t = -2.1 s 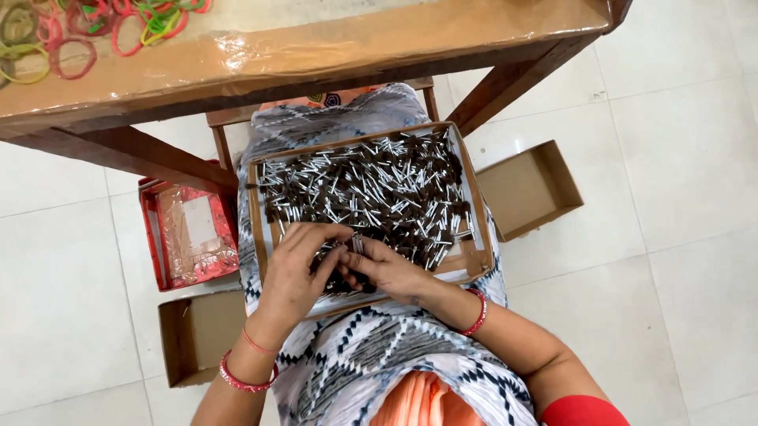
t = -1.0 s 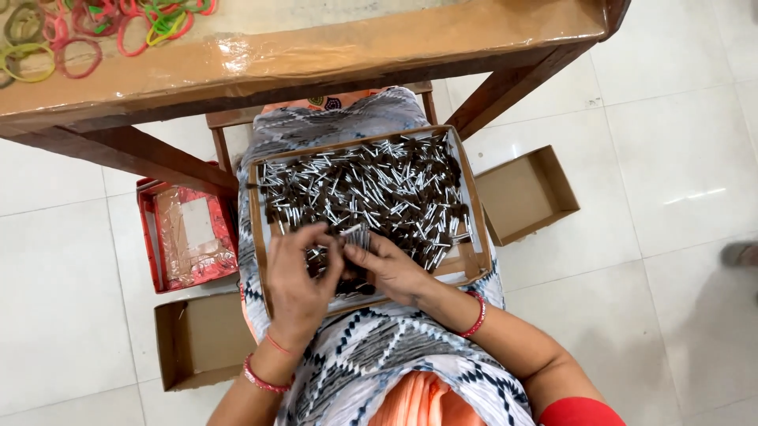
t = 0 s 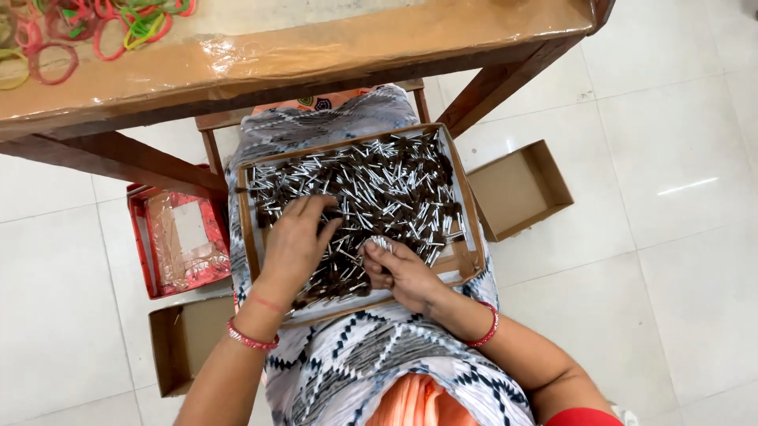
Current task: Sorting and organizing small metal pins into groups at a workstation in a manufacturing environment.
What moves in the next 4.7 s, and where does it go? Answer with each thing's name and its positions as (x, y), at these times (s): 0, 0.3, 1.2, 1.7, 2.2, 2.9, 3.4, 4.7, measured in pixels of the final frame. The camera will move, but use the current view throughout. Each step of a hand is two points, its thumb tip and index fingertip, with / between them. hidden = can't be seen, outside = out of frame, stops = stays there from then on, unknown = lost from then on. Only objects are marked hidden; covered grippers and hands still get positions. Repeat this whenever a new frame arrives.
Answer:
bundle of metal pins with dark brown heads: (380, 250) (370, 247) (374, 238) (376, 249) (367, 231) (371, 229) (366, 232) (353, 255)
left hand: (333, 217)/(327, 201) (337, 232)/(336, 216) (295, 262)/(291, 250) (300, 265)/(292, 255) (312, 257)/(313, 247) (338, 268)/(329, 253) (333, 256)/(337, 239) (364, 299)/(351, 219)
right hand: (371, 243)/(366, 257) (374, 233)/(359, 247) (368, 233)/(356, 236) (369, 250)/(358, 247) (364, 220)/(349, 225) (369, 215)/(354, 221) (360, 227)/(348, 228) (348, 260)/(334, 256)

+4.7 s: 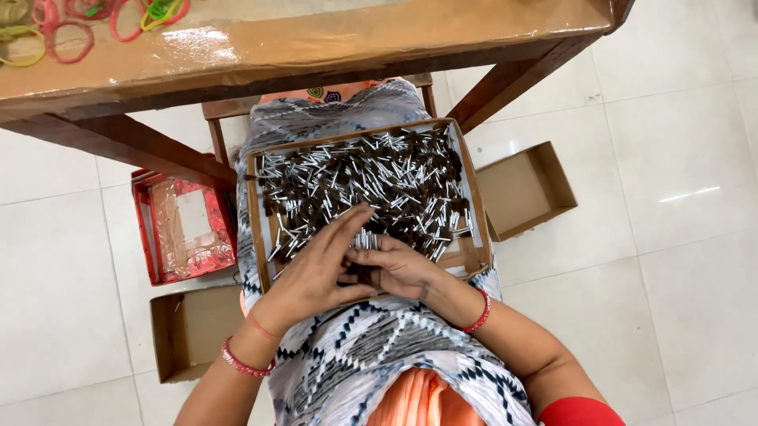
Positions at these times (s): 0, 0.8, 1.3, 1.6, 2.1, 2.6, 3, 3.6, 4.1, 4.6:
bundle of metal pins with dark brown heads: (364, 246) (374, 244) (373, 239) (358, 232) (375, 236) (372, 230) (380, 226) (368, 235) (387, 218) (377, 226)
left hand: (374, 290)/(366, 209) (306, 218)/(304, 209) (288, 218)/(279, 208) (339, 249)/(328, 229) (312, 244)/(305, 229) (339, 263)/(356, 236) (317, 234)/(314, 223) (346, 218)/(349, 208) (356, 235)/(352, 220) (353, 219)/(357, 202)
right hand: (357, 251)/(343, 246) (362, 243)/(356, 254) (363, 234)/(353, 242) (353, 228)/(340, 229) (365, 234)/(360, 242) (365, 227)/(350, 225) (369, 220)/(358, 215) (357, 240)/(343, 235) (380, 210)/(368, 206) (365, 228)/(354, 225)

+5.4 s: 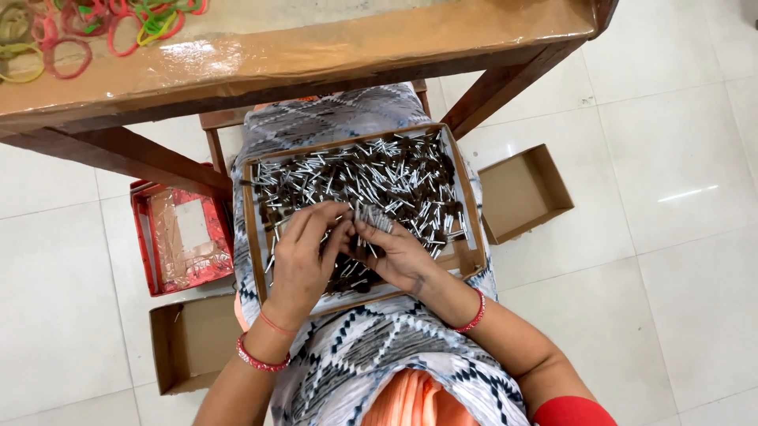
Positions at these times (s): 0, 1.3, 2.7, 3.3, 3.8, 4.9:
bundle of metal pins with dark brown heads: (372, 225) (364, 241) (358, 243) (363, 234) (360, 239) (353, 248)
left hand: (343, 224)/(341, 207) (336, 247)/(339, 232) (283, 267)/(281, 258) (334, 264)/(327, 250) (330, 250)/(324, 234) (324, 229)/(319, 214)
right hand: (365, 223)/(353, 220) (358, 246)/(347, 249) (349, 244)/(341, 252) (354, 230)/(346, 234) (350, 238)/(341, 233) (344, 257)/(332, 252)

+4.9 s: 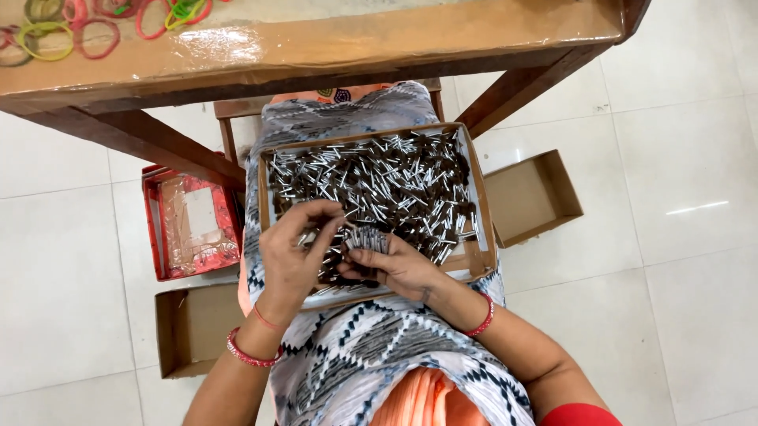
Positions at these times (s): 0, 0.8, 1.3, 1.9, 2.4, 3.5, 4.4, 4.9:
bundle of metal pins with dark brown heads: (367, 244) (390, 230) (368, 242) (384, 235) (409, 225) (385, 238) (384, 235) (409, 220)
left hand: (342, 222)/(338, 208) (323, 239)/(315, 208) (319, 250)/(318, 234) (329, 237)/(322, 228) (333, 283)/(330, 259) (354, 235)/(357, 214) (386, 268)/(375, 208) (305, 255)/(296, 243)
right hand: (358, 252)/(346, 246) (379, 226)/(371, 239) (357, 248)/(345, 248) (370, 238)/(364, 234) (400, 220)/(391, 228) (370, 247)/(362, 243) (372, 238)/(362, 234) (395, 216)/(388, 224)

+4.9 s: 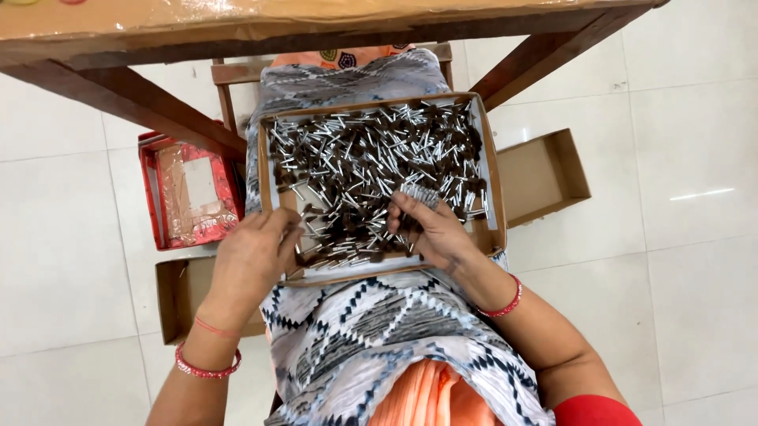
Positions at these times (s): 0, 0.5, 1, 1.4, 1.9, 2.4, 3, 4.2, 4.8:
bundle of metal pins with dark brown heads: (417, 201) (385, 223) (415, 209) (396, 218) (401, 205) (391, 214) (407, 198) (392, 213) (394, 217)
left hand: (307, 233)/(298, 221) (334, 240)/(338, 223) (345, 240)/(340, 227) (363, 230)/(357, 216) (349, 221)/(348, 213) (355, 222)/(370, 197) (382, 235)/(374, 219) (379, 225)/(369, 179) (386, 254)/(387, 185)
right hand: (402, 196)/(394, 203) (376, 219)/(361, 227) (403, 211)/(395, 204) (381, 227)/(372, 213) (390, 203)/(378, 201) (378, 221)/(369, 219) (398, 194)/(381, 194) (382, 220)/(369, 210) (381, 220)/(371, 214)

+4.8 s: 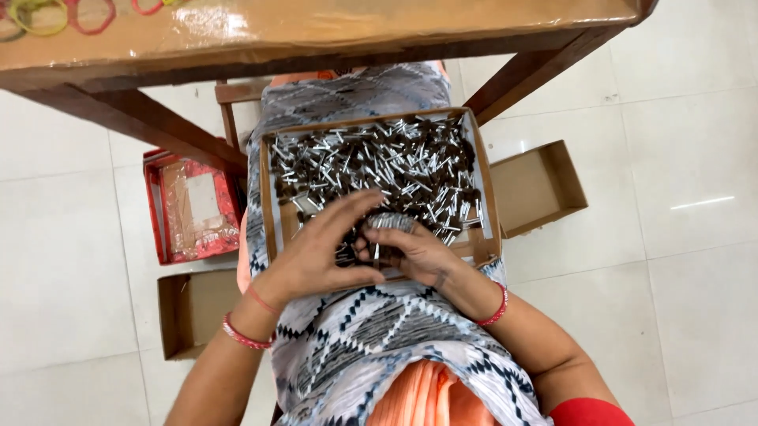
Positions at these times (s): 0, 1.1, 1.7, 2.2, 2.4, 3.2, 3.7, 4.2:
bundle of metal pins with dark brown heads: (388, 228) (403, 222) (392, 218) (380, 232) (380, 236) (384, 233) (381, 224) hidden
left hand: (381, 266)/(380, 198) (335, 255)/(333, 242) (351, 248)/(355, 231) (350, 253)/(350, 240) (356, 241)/(364, 211) (366, 242)/(378, 219) (353, 232)/(354, 211) (396, 276)/(410, 235)
right hand: (376, 232)/(366, 227) (392, 221)/(385, 216) (380, 218)/(371, 216) (367, 242)/(356, 233) (366, 248)/(357, 244) (362, 249)/(357, 240) (371, 230)/(362, 222) (374, 253)/(361, 231)

